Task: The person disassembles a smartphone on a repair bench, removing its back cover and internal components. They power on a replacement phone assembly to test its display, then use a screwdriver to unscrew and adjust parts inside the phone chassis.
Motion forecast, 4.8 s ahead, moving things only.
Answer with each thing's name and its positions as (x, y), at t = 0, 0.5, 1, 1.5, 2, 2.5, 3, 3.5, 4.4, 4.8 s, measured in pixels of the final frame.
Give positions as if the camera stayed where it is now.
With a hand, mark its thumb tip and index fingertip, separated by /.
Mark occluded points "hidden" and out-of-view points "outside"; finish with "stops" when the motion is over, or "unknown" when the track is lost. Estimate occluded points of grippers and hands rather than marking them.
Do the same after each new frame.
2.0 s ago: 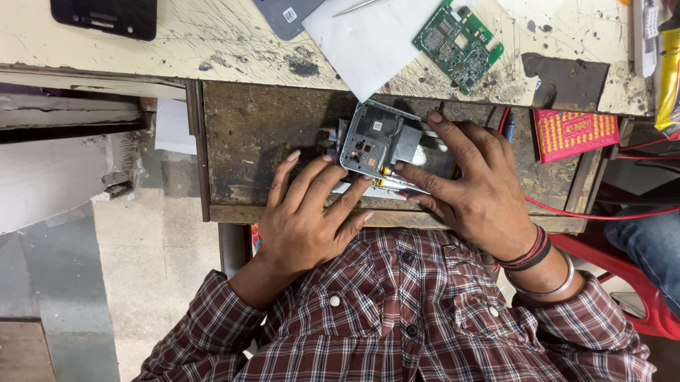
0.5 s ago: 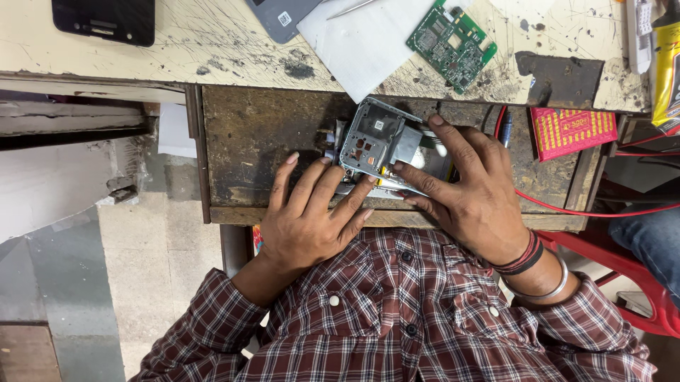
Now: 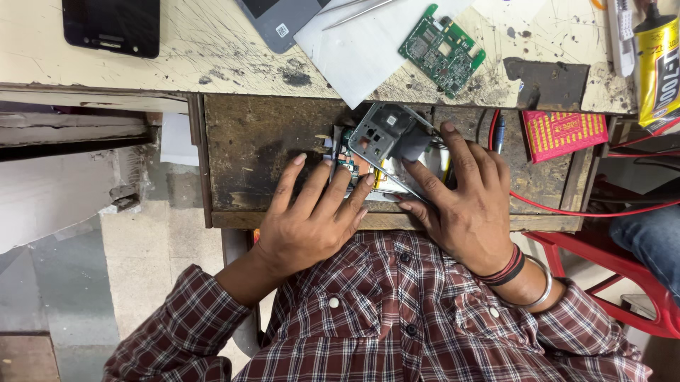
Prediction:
left hand: (364, 210)/(366, 176) (362, 200)/(362, 175) (360, 211)/(363, 182) (363, 220)/(366, 189) (365, 218)/(366, 184) (366, 215)/(365, 184) (366, 215)/(364, 185) (354, 204)/(347, 179) (346, 193)/(341, 167) (342, 192)/(334, 166)
right hand: (400, 204)/(408, 160) (396, 207)/(398, 175) (390, 215)/(382, 182) (383, 218)/(379, 181) (381, 219)/(380, 181) (385, 219)/(380, 182) (381, 218)/(376, 178) (382, 222)/(373, 186) (422, 201)/(454, 136) (426, 208)/(451, 141)

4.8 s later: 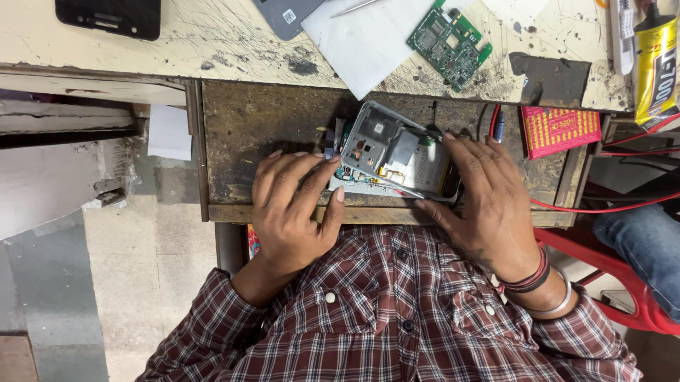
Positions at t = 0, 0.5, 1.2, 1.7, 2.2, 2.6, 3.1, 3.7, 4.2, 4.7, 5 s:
light blue phone housing frame: (402, 154) (396, 159) (394, 158) (393, 158) (391, 158) (391, 159) (394, 158) (399, 159) (401, 175) stops
smartphone display assembly with battery: (396, 160) (396, 160) (396, 160) (396, 160) (396, 160) (396, 160) (396, 160) (403, 161) (405, 179) stops
left hand: (339, 187)/(332, 160) (335, 184)/(324, 158) (359, 183)/(347, 134) (363, 189)/(362, 128) (362, 194)/(367, 129) (361, 191)/(363, 129) (352, 179)/(365, 130) (346, 158)/(376, 129) (357, 173)/(374, 160) (357, 171)/(370, 139) (353, 176)/(354, 160)
right hand: (422, 204)/(449, 137) (421, 202)/(437, 135) (423, 204)/(445, 122) (425, 202)/(448, 128) (422, 201)/(449, 130) (424, 200)/(440, 145) (428, 197)/(435, 153) (453, 189)/(436, 151) (449, 196)/(443, 167) (442, 192)/(444, 171) (442, 188)/(442, 169)

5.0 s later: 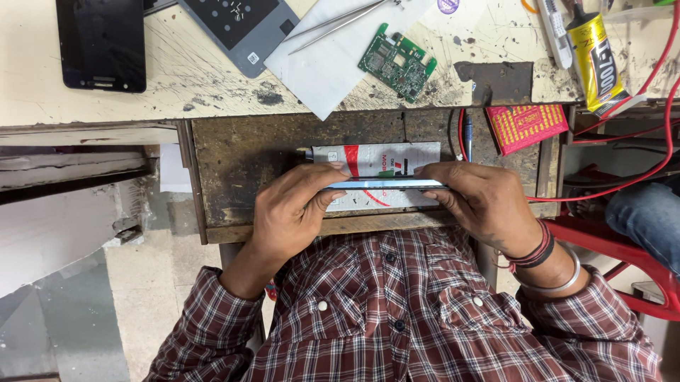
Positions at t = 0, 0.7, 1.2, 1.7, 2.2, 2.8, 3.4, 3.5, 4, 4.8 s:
light blue phone housing frame: (382, 183) (384, 184) (385, 184) (384, 188) (381, 189) (372, 186) (375, 186) (377, 188) (393, 176) (389, 165)
smartphone display assembly with battery: (382, 186) (385, 187) (385, 187) (384, 192) (381, 192) (372, 190) (374, 190) (376, 192) (393, 187) (392, 174)
left hand: (343, 190)/(342, 174) (334, 189)/(338, 172) (339, 192)/(345, 175) (357, 196)/(365, 184) (355, 195)/(366, 184) (352, 197)/(351, 163) (349, 209)/(337, 172) (356, 203)/(355, 173) (376, 188)/(379, 159) (372, 161)/(374, 139)
right hand: (432, 192)/(429, 174) (439, 197)/(433, 175) (437, 199)/(434, 174) (439, 199)/(431, 180) (418, 206)/(397, 179) (408, 202)/(388, 177) (419, 195)/(413, 179) (421, 193)/(415, 178) (419, 195)/(417, 167) (410, 177)/(408, 151)

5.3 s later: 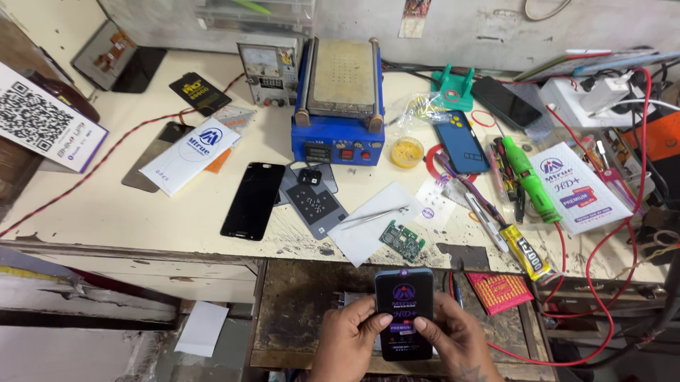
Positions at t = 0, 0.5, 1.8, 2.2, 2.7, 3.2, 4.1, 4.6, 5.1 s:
light blue phone housing frame: (405, 311) (407, 306) (396, 331) (395, 333) (395, 333) (395, 346) (403, 377) (400, 371) (399, 373)
smartphone display assembly with battery: (405, 315) (407, 309) (397, 335) (395, 339) (396, 339) (397, 357) outside outside outside
left hand: (390, 317)/(392, 297) (389, 319)/(389, 287) (360, 303)/(401, 297) (362, 309)/(397, 303) (365, 307)/(401, 301) (370, 317)/(413, 321) (391, 368)/(417, 365) (384, 343)/(384, 311) (371, 376)/(368, 331)
right hand: (419, 323)/(417, 296) (419, 314)/(417, 289) (404, 313)/(401, 282) (395, 324)/(389, 302) (387, 323)/(389, 295) (374, 323)/(397, 302) (415, 341)/(405, 327) (409, 348)/(400, 332) (411, 349)/(404, 333)

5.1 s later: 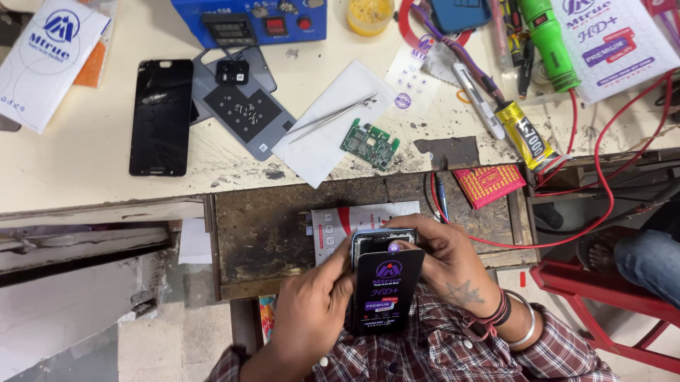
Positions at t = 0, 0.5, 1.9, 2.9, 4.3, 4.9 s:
light blue phone housing frame: (382, 271) (393, 268) (415, 243) (407, 240) (352, 231) (315, 228)
smartphone display assembly with battery: (385, 291) (393, 285) (417, 256) (409, 249) (341, 236) (309, 240)
left hand: (355, 277)/(349, 235) (361, 278)/(367, 253) (375, 293)/(364, 287) (377, 269)/(371, 270) (355, 260)/(326, 206) (320, 225)/(303, 201)
right hand: (394, 247)/(386, 232) (414, 252)/(402, 227) (442, 226)/(434, 204) (428, 219)/(420, 195) (372, 254)/(372, 237) (362, 265)/(354, 227)

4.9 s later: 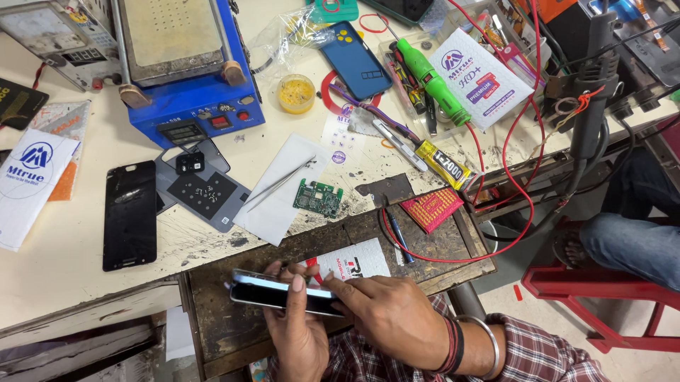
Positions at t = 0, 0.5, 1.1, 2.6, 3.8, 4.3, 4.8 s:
light blue phone housing frame: (293, 286) (293, 286) (309, 284) (307, 287) (304, 295) (293, 302) (335, 263)
smartphone display assembly with battery: (290, 299) (291, 301) (310, 300) (306, 305) (303, 320) (294, 307) (331, 270)
left hand: (298, 283)/(280, 263) (302, 282)/(279, 264) (321, 292)/(296, 267) (311, 290)/(296, 265) (310, 298)/(296, 265) (305, 290)/(289, 259) (326, 290)/(310, 263)
right hand: (344, 312)/(329, 277) (355, 299)/(332, 267) (371, 288)/(342, 267) (372, 294)/(357, 272) (386, 301)/(362, 278) (364, 348)/(336, 298) (375, 308)/(368, 290)

